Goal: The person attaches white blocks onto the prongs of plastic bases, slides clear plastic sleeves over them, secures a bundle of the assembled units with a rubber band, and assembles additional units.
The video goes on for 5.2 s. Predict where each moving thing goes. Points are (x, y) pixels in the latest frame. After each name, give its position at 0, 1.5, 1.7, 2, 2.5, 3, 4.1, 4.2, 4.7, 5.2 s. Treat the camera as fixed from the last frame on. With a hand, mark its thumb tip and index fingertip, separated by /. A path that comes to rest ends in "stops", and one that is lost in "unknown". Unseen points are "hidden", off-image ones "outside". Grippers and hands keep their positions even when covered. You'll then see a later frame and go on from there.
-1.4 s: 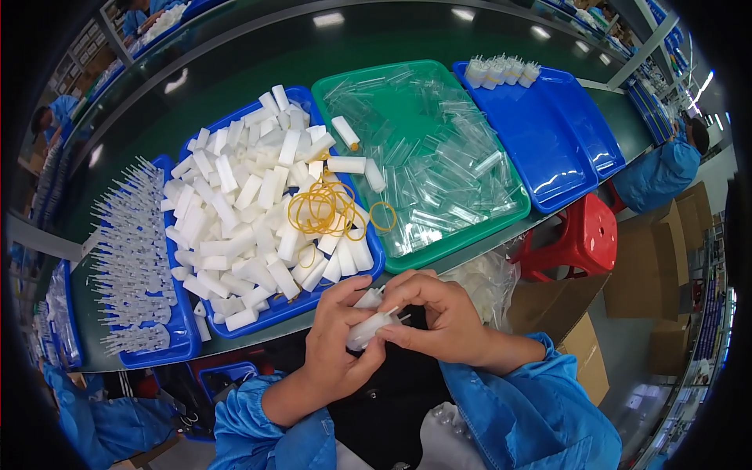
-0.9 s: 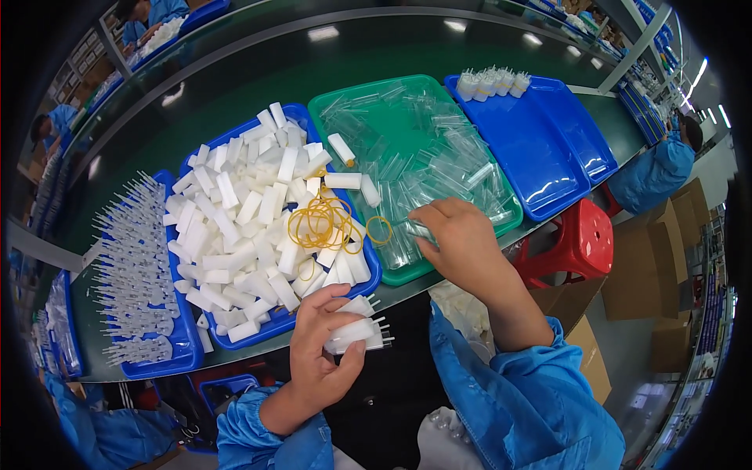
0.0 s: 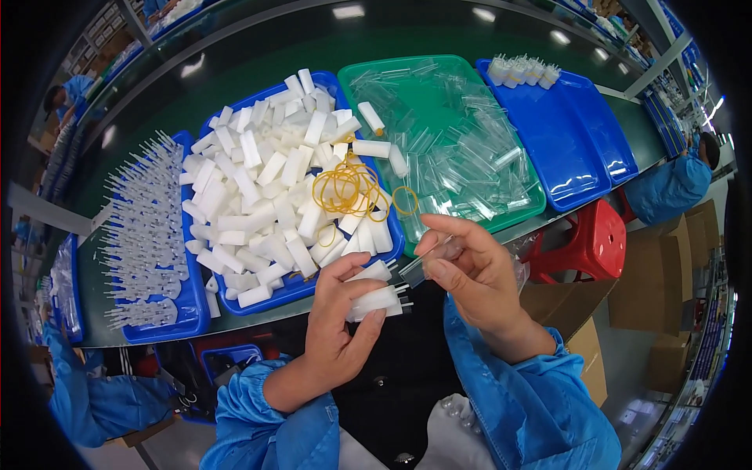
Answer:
bundle of white blocks on pronged bases: (374, 295) (363, 289) (364, 290) (361, 287) (359, 300) (368, 302) (382, 308) (382, 308) (379, 307) (384, 312)
clear plastic sleeve: (425, 257) (402, 279) (400, 278) (399, 280) (389, 301) (377, 315) (390, 324) (390, 325) (383, 323) hidden
left hand: (378, 311)/(382, 286) (370, 294)/(371, 286) (372, 294)/(372, 289) (367, 293)/(366, 283) (352, 405)/(316, 273) (388, 346)/(349, 281) (396, 328)/(388, 312) (397, 329)/(389, 312) (397, 335)/(374, 302) (396, 327)/(391, 304)
right hand: (430, 272)/(422, 220) (405, 291)/(404, 261) (406, 288)/(401, 258) (409, 284)/(399, 259) (406, 300)/(399, 281) (384, 320)/(378, 299) (418, 321)/(411, 309) (418, 320)/(411, 309) (408, 331)/(406, 318) (405, 334)/(408, 325)

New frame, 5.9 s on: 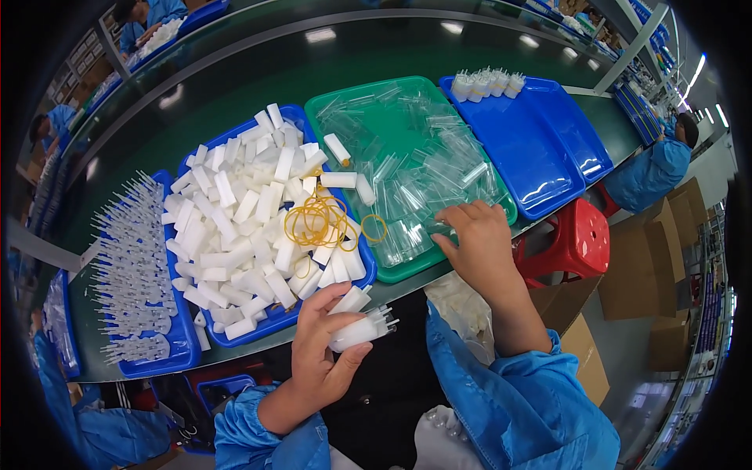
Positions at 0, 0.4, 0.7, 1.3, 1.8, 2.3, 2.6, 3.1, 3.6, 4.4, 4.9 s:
bundle of white blocks on pronged bases: (357, 322) (349, 318) (345, 316) (342, 315) (339, 314) (338, 316) (342, 318) (340, 316) (348, 327) (355, 339) (355, 328)
clear plastic sleeve: hidden (445, 256) (405, 290) (384, 298) (379, 299) (377, 300) (381, 309) (380, 311) (363, 335) hidden hidden
left hand: (372, 344)/(362, 317) (361, 337)/(353, 311) (357, 332)/(351, 311) (358, 328)/(347, 309) (349, 319)/(343, 308) (347, 321)/(342, 312) (352, 326)/(347, 314) (360, 337)/(345, 310) (348, 423)/(319, 301) (369, 358)/(352, 326) (365, 348)/(349, 319)
right hand: (441, 238)/(443, 218) (427, 266)/(424, 250) (409, 301)/(404, 250) (390, 305)/(382, 272) (385, 311)/(381, 282) (383, 311)/(378, 284) (387, 317)/(381, 289) (382, 319)/(382, 296) (370, 342)/(367, 322) (374, 362)/(374, 350) (370, 347)/(377, 339)

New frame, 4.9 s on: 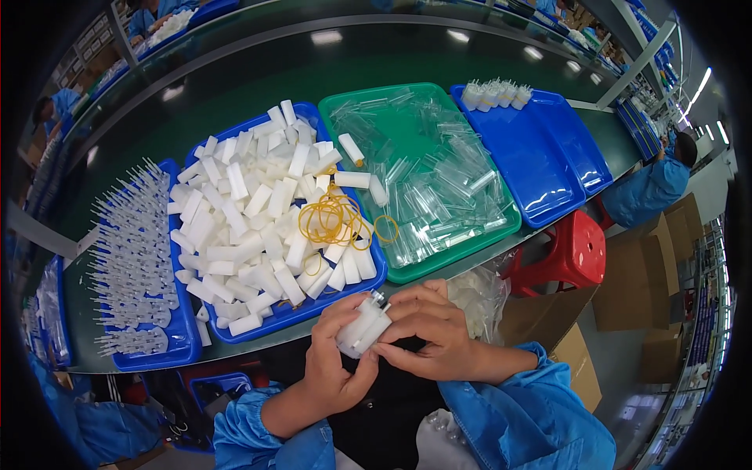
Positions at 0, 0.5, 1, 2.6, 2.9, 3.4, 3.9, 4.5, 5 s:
bundle of white blocks on pronged bases: (364, 327) (371, 320) (357, 322) (356, 317) (353, 314) (350, 316) (354, 317) (354, 315) (354, 321)
clear plastic sleeve: hidden hidden hidden (395, 292) (393, 297) (388, 302) (391, 303) (393, 307) (384, 315)
left hand: (373, 347)/(361, 317) (376, 342)/(368, 315) (368, 339)/(360, 318) (366, 331)/(361, 309) (366, 327)/(357, 307) (360, 322)/(355, 312) (365, 326)/(361, 314) (365, 327)/(356, 310) (376, 366)/(338, 295)
right hand: (379, 347)/(387, 338) (382, 340)/(397, 313) (395, 287)/(404, 260) (397, 302)/(386, 258) (398, 306)/(385, 271) (394, 312)/(387, 283) (397, 313)/(389, 286) (398, 312)/(390, 292) (395, 314)/(388, 300)

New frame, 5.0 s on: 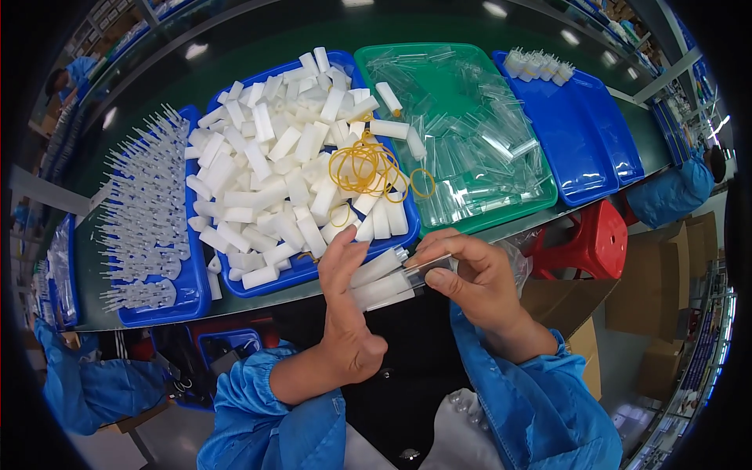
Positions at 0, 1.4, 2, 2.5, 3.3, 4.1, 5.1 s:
bundle of white blocks on pronged bases: (382, 280) (398, 288) (396, 279) (396, 292) (386, 284) hidden (383, 282)
clear plastic sleeve: hidden hidden hidden hidden (464, 184) (435, 253) (429, 270)
left hand: (401, 332)/(366, 250) (400, 317)/(397, 286) (399, 305)/(387, 273) (401, 311)/(398, 286) (398, 306)/(394, 279) unknown
right hand: (426, 276)/(419, 259) (412, 316)/(413, 305) (411, 294)/(420, 263) (439, 251)/(441, 227) (460, 200)/(463, 176) (438, 264)/(433, 216) (431, 280)/(427, 257)

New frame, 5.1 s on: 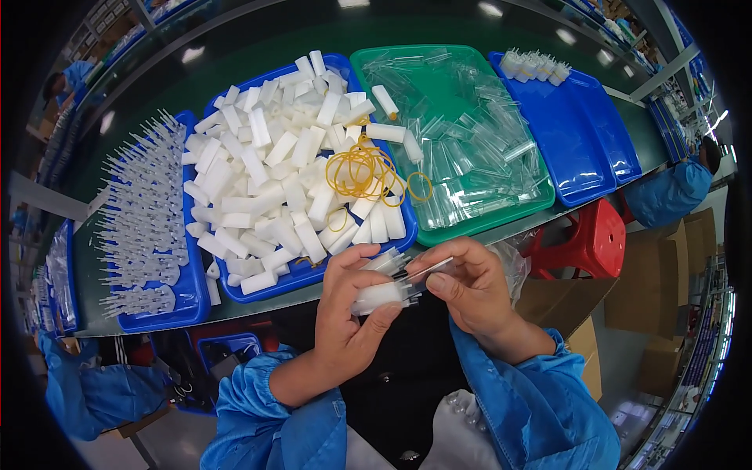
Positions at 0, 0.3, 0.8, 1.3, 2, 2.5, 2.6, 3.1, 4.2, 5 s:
bundle of white blocks on pronged bases: (381, 287) (374, 281) (371, 277) (372, 277) (379, 281) (382, 291) (384, 291) (396, 290) (369, 301) (363, 294)
clear plastic sleeve: (427, 274) (419, 279) (414, 279) (414, 276) (417, 277) (395, 298) (393, 302) (402, 300) hidden hidden
left hand: (398, 304)/(389, 282) (387, 292)/(383, 278) (381, 283)/(377, 275) (370, 281)/(372, 273) (385, 290)/(383, 281) (361, 348)/(368, 260) (340, 364)/(355, 251) (381, 389)/(374, 252) (403, 325)/(396, 291) (400, 319)/(387, 288)
right hand: (429, 284)/(425, 261) (425, 291)/(424, 265) (417, 293)/(418, 268) (414, 284)/(418, 261) (422, 287)/(423, 262) (414, 300)/(415, 278) (408, 306)/(408, 284) (407, 312)/(406, 285) (395, 310)/(374, 236) (356, 128)/(354, 119)

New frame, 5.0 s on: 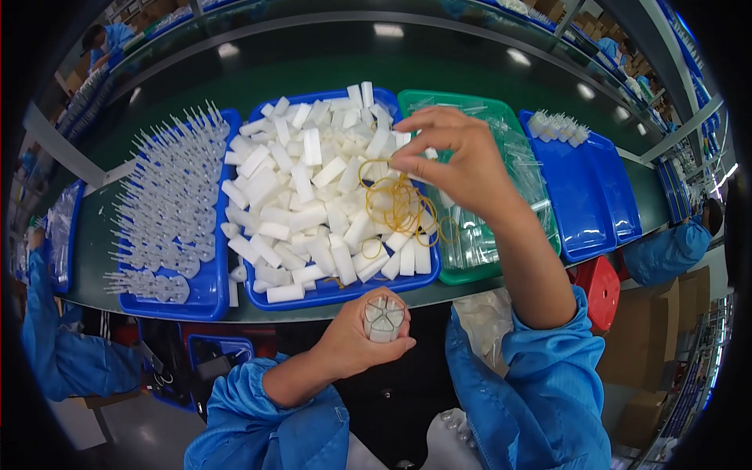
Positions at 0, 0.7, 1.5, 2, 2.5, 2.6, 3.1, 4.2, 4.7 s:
bundle of white blocks on pronged bases: (383, 320) (371, 315) (399, 342) (371, 315) (412, 330) (412, 327) (418, 320) stops
yellow rubber band: (376, 172) (416, 279) (436, 302) (416, 333) (412, 331) (408, 328) (415, 315) (421, 322) (416, 318)
left hand: (414, 346)/(406, 317) (402, 343)/(399, 313) (407, 363)/(404, 272) (402, 329)/(327, 227) (414, 337)/(398, 261) (414, 340)/(394, 256) (421, 336)/(392, 249) (423, 340)/(413, 266) (424, 339)/(426, 278)
right hand: (405, 167)/(404, 159) (434, 294)/(441, 283) (556, 305)/(500, 296) (503, 344)/(492, 318) (416, 365)/(405, 306) (418, 353)/(412, 306) (435, 342)/(435, 304) (445, 337)/(443, 309) (437, 348)/(441, 306)

